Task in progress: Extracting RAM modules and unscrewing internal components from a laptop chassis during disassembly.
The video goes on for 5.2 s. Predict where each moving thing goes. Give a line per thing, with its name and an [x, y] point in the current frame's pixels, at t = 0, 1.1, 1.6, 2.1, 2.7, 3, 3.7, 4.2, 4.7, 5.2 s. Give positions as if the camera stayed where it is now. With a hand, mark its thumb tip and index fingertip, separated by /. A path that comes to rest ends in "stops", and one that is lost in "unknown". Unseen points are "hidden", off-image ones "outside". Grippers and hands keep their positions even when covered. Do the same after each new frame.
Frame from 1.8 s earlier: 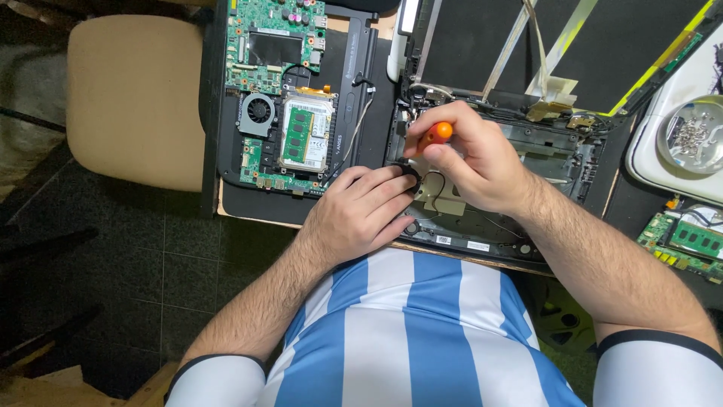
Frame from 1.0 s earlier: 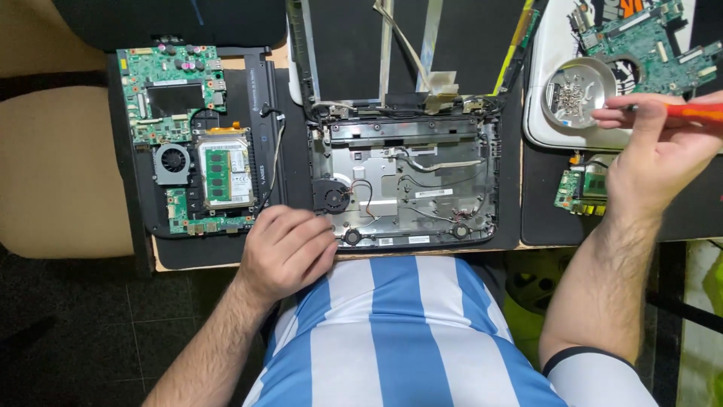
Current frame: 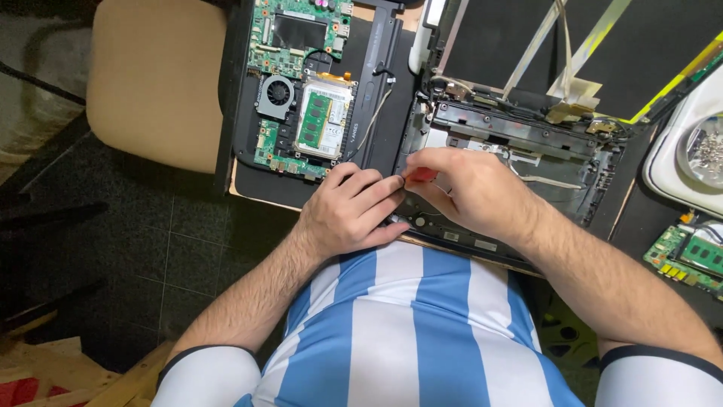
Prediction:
orange-handled screwdriver: [420, 175] hidden [421, 184] [429, 188] [423, 189] [426, 189] [430, 195] [422, 193] stops
right hand: [417, 183]/[406, 169] [410, 195]/[388, 192] [427, 187]/[401, 185] [420, 201]/[411, 178] [424, 191]/[404, 193] [417, 203]/[406, 189] [417, 212]/[415, 188] [421, 194]/[401, 192] [425, 193]/[397, 175] [424, 202]/[404, 174]

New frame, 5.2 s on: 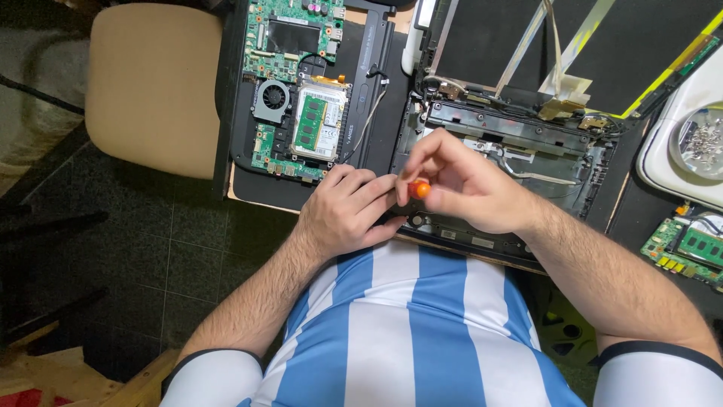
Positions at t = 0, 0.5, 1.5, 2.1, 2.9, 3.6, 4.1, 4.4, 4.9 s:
orange-handled screwdriver: [419, 189] [423, 190] [428, 163] [422, 169] [415, 181] [414, 182] [413, 177] [416, 180] [412, 173]
right hand: [419, 199]/[399, 172] [413, 214]/[402, 175] [417, 175]/[398, 164] [411, 178]/[392, 170] [423, 179]/[393, 174] [406, 197]/[399, 175] [419, 176]/[391, 173] [413, 189]/[394, 179] [417, 179]/[390, 162]

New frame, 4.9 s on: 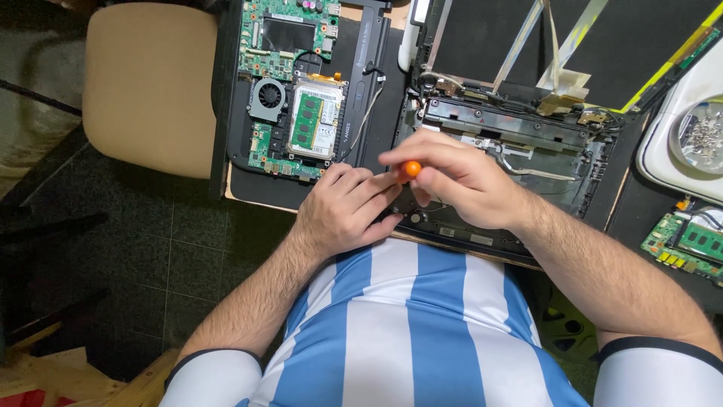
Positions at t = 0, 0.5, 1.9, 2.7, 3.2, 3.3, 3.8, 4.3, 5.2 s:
orange-handled screwdriver: [409, 171] [428, 162] outside [512, 198] [470, 198] [467, 195] [518, 178] [554, 195] [621, 176]
black cooling fan: hidden hidden hidden hidden hidden [418, 178] [412, 176] [430, 178] [443, 149]
metal heatsink plate with round hole: hidden hidden [473, 176] [473, 176] [473, 176] [473, 176] [469, 173] [486, 176] [520, 144]
left hand: [402, 210]/[398, 190] [403, 212]/[399, 192] [427, 198]/[454, 144] [419, 181]/[471, 142] [417, 192]/[460, 134] [405, 191]/[451, 129] [402, 190]/[433, 142] [422, 193]/[450, 145] [446, 162]/[450, 141]
right hand: [415, 177]/[387, 160] [426, 169]/[403, 153] outside/[718, 148] [505, 209]/[506, 194] [461, 216]/[478, 194] [462, 215]/[477, 199] [465, 215]/[496, 194] [489, 220]/[530, 216] [517, 193]/[585, 189]

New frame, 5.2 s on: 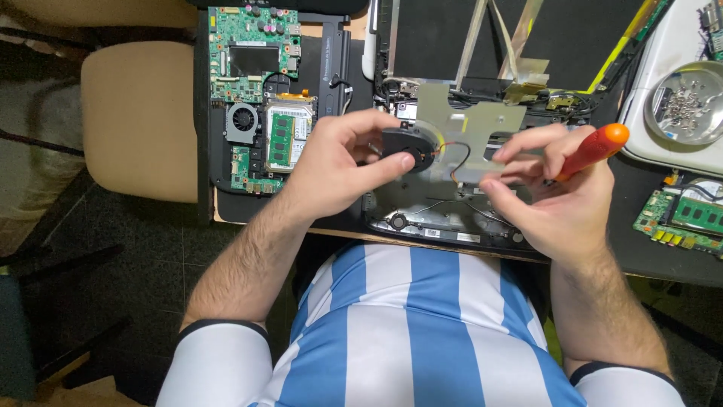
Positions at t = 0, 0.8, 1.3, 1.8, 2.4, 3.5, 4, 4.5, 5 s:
orange-handled screwdriver: [585, 155] [574, 147] [583, 164] [582, 151] [585, 155] [578, 170] [568, 175] [497, 221] [435, 215]
black cooling fan: [407, 148] [419, 184] [419, 187] [421, 181] [425, 179] hidden hidden hidden hidden
metal heatsink plate with round hole: [465, 136] [456, 186] [460, 188] [460, 184] [465, 184] [456, 187] [455, 184] [456, 176] [468, 156]
left hand: [411, 161]/[413, 139] [391, 179]/[413, 166] [405, 205]/[409, 164] [410, 214]/[412, 162] [416, 210]/[416, 168] [432, 202]/[428, 204] [432, 192]/[426, 200] stops
right hand: [488, 183]/[551, 172] [481, 193]/[537, 171] [480, 197]/[546, 179] [484, 188]/[547, 173] [484, 190]/[549, 175] [476, 199]/[537, 185] [468, 198]/[534, 185] [443, 191]/[483, 210] [445, 189]/[461, 203]

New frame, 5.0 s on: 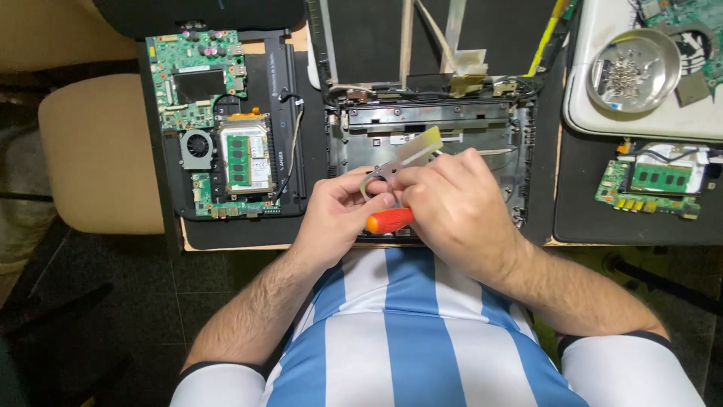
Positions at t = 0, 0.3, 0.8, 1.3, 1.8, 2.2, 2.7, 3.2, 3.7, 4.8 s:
orange-handled screwdriver: [391, 220] [467, 203] outside [597, 167] [653, 160] [661, 171] [528, 178] [529, 170] [606, 183] outside
black cooling fan: hidden hidden hidden hidden [374, 173] [306, 156] [388, 195] [385, 185] [435, 184] outside
metal heatsink plate with round hole: [404, 162] [401, 181] [408, 186] [426, 188] [520, 165] [549, 159] [424, 198] [418, 189] [472, 193] outside
left hand: [393, 196]/[390, 203] [389, 193]/[384, 205] [394, 198]/[391, 204] [404, 204]/[403, 210] [365, 198]/[353, 191] [304, 176]/[288, 136] [357, 190]/[382, 169] [421, 193]/[423, 159] [488, 200]/[485, 167] [484, 246]/[522, 229]
right hand: [397, 194]/[416, 205] [442, 181]/[451, 198] [698, 61]/outside [507, 198]/[557, 198] [543, 181]/[603, 184] [569, 176]/[630, 181] [453, 212]/[501, 201] [450, 205]/[499, 188] [510, 204]/[571, 199] outside

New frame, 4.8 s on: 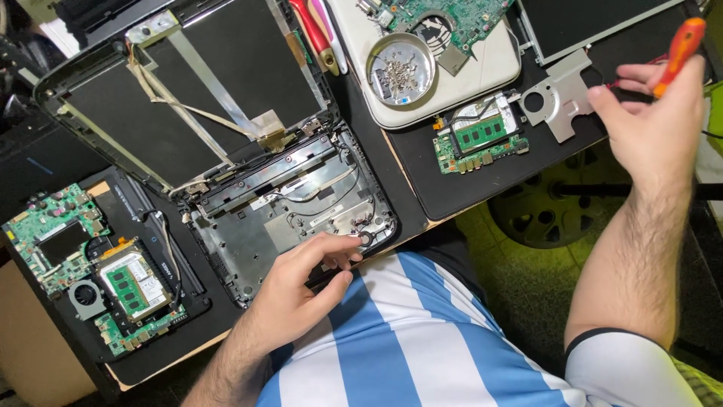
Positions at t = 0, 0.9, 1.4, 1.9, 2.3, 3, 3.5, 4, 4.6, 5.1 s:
orange-handled screwdriver: [677, 59] [389, 164] hidden hidden hidden [330, 188] [330, 188] [330, 188] hidden hidden
black laptop chassis with star sticker: [277, 187] [277, 187] [277, 187] [266, 186] [299, 190] [312, 193] [285, 157] [230, 69] [220, 51] [214, 52]
left hand: [341, 269]/[361, 241] [202, 288]/[205, 292] [15, 206]/[34, 147] [37, 212]/[48, 151] [120, 290]/[140, 278] [242, 295]/[204, 268] [195, 276]/[165, 265] [152, 171]/[143, 159] [166, 163]/[147, 143] [179, 177]/[172, 166]
right hand: [594, 88]/[649, 72] [394, 168]/[389, 139] [318, 69]/[301, 25] [318, 77]/[312, 6] [371, 168]/[339, 154] [371, 229]/[367, 178] [364, 201]/[354, 129] [303, 101]/[282, 51] [295, 98]/[264, 65] [287, 96]/[260, 78]

